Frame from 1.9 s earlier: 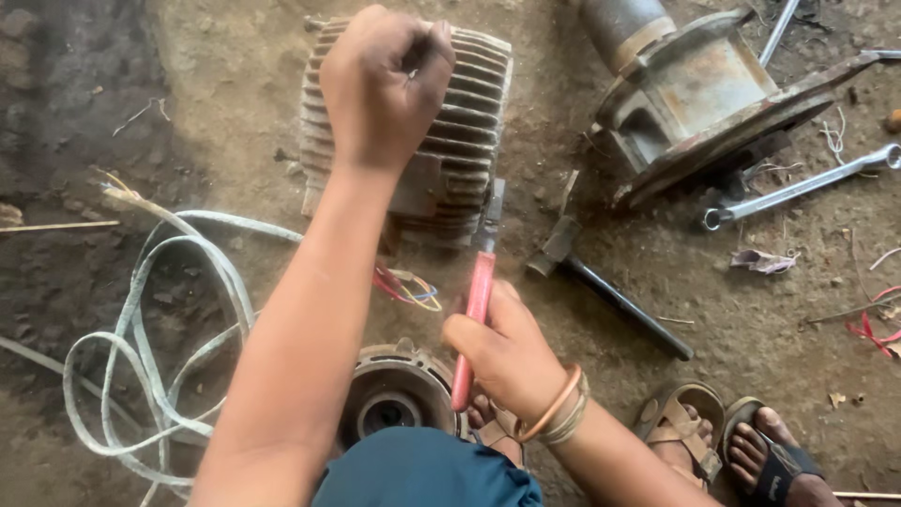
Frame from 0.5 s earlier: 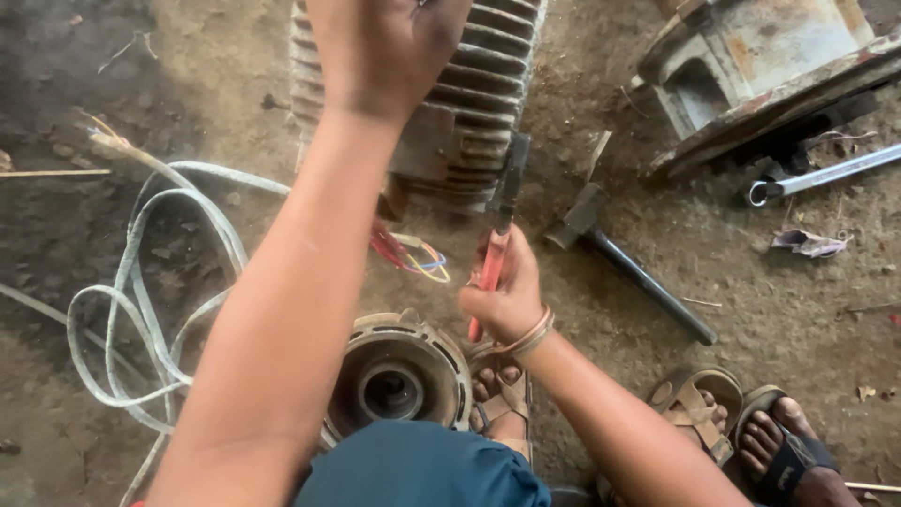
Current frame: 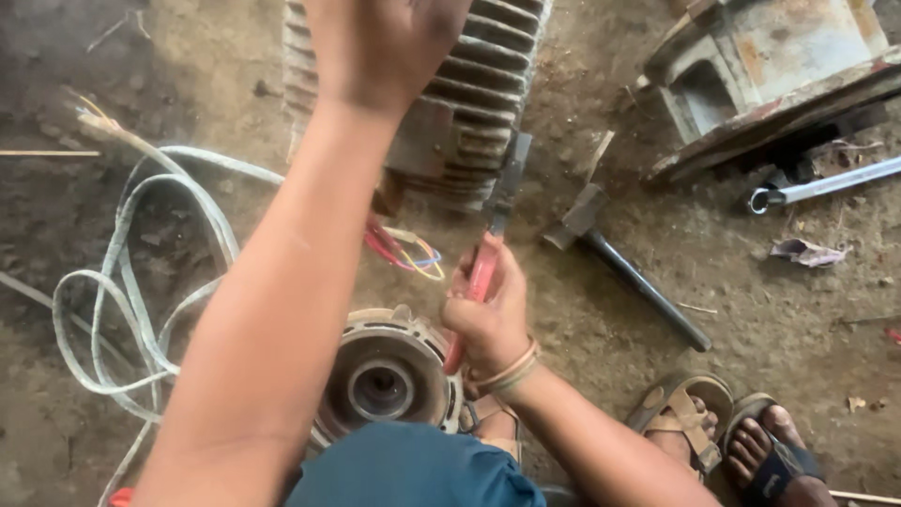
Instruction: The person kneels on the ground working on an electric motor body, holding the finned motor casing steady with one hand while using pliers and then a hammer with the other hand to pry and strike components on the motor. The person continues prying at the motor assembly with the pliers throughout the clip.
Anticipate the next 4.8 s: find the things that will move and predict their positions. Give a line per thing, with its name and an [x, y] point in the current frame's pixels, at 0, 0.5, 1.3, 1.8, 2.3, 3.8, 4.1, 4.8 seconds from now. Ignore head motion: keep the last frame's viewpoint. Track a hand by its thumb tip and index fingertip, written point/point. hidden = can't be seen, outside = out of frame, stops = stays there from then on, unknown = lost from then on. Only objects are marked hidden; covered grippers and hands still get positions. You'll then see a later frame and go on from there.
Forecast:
red-handled pliers: [489, 251] [493, 262] [553, 281] [579, 260] [503, 235] [496, 238] [496, 245] [495, 228]
right hand: [450, 300]/[466, 259] [462, 323]/[473, 287] [523, 296]/[540, 290] [595, 337]/[582, 283] [470, 279]/[484, 235] [470, 272]/[520, 206] [467, 273]/[479, 240] [463, 270]/[477, 214]

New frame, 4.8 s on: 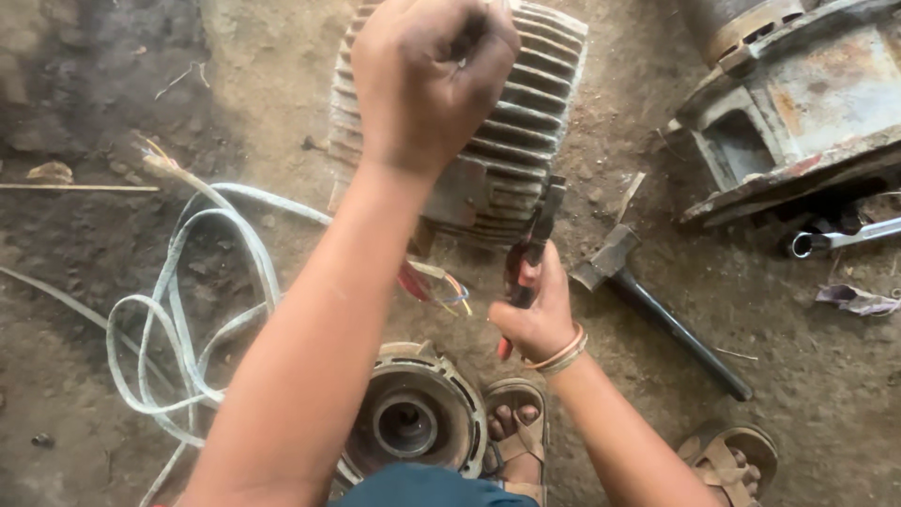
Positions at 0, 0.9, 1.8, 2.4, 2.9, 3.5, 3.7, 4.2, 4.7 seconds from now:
red-handled pliers: [529, 265] [519, 291] [533, 295] [544, 291] [530, 289] [521, 270] [517, 271] [513, 272] [510, 275]
left hand: [498, 19]/[498, 36] [509, 5]/[499, 25] [495, 11]/[484, 41] [508, 8]/[495, 32] [503, 5]/[497, 29] [475, 27]/[470, 53] [481, 25]/[470, 58] [473, 22]/[460, 62] [478, 29]/[472, 53]
right hand: [496, 306]/[511, 251] [484, 330]/[499, 291] [514, 338]/[516, 303] [520, 340]/[518, 297] [501, 322]/[532, 256] [490, 304]/[558, 213] [487, 309]/[551, 219] [474, 307]/[511, 263] [474, 307]/[502, 262]

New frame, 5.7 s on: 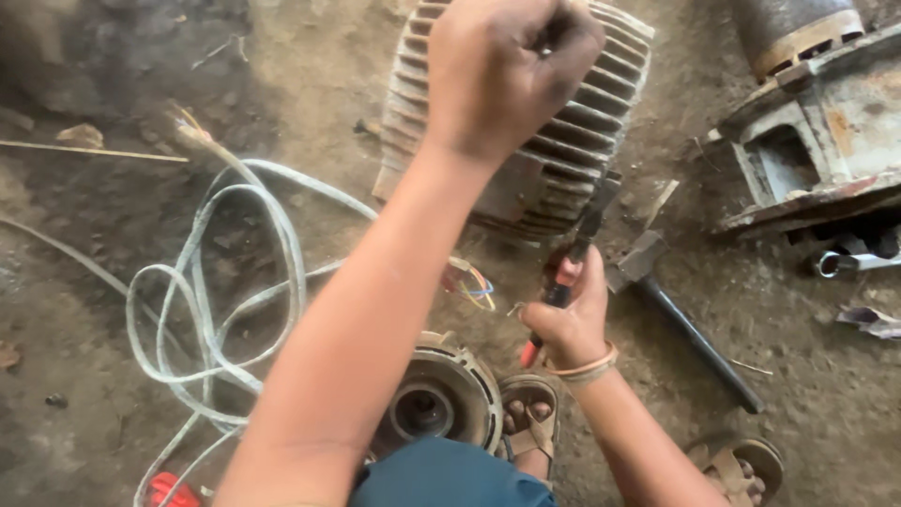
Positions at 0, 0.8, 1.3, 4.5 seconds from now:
red-handled pliers: [569, 268] [565, 274] [564, 261] [543, 400]
black-handled hammer: [669, 304] [669, 304] [669, 304] [672, 329]
finned motor casing: [512, 118] [519, 122] [523, 124] [502, 148]
right hand: [528, 303]/[558, 247] [526, 306]/[549, 266] [522, 294]/[548, 262] [632, 336]/[641, 342]

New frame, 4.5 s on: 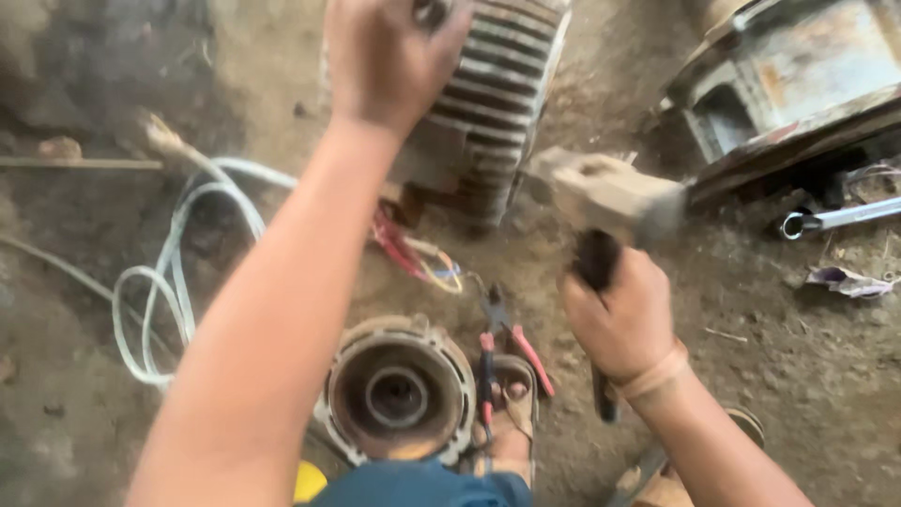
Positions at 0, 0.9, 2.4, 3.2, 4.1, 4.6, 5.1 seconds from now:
black-handled hammer: [600, 246] [581, 281] [532, 296] [518, 282] [509, 289] [552, 261] [604, 293]
left hand: [466, 3]/outside [452, 6]/outside outside/[395, 2] [428, 2]/outside outside/[415, 5] [425, 4]/outside [423, 6]/outside
right hand: [581, 271]/[589, 277] [564, 289]/[561, 273] [539, 290]/[543, 284] [529, 291]/[534, 281] [511, 296]/[518, 284] [543, 278]/[553, 266] [562, 302]/[576, 289]

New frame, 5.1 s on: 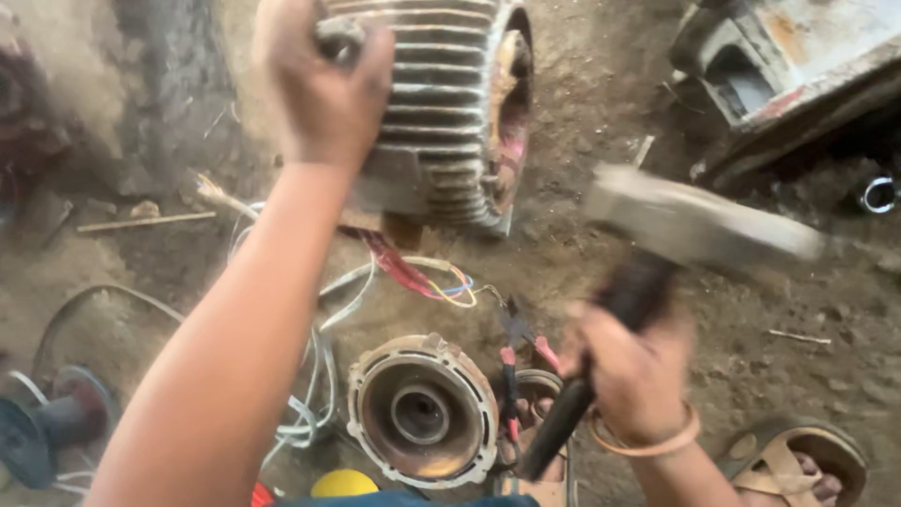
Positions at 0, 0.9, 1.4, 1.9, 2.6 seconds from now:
black-handled hammer: [636, 289] [718, 323] [701, 293] [547, 286] [736, 319]
left hand: [371, 21]/[346, 13] [382, 24]/[360, 25] [380, 26]/[359, 33] [349, 29]/[331, 29] [347, 44]/[318, 48]
right hand: [572, 305]/[588, 289] [628, 323]/[670, 297] [598, 292]/[621, 289] [531, 299]/[557, 274] [647, 316]/[672, 305]

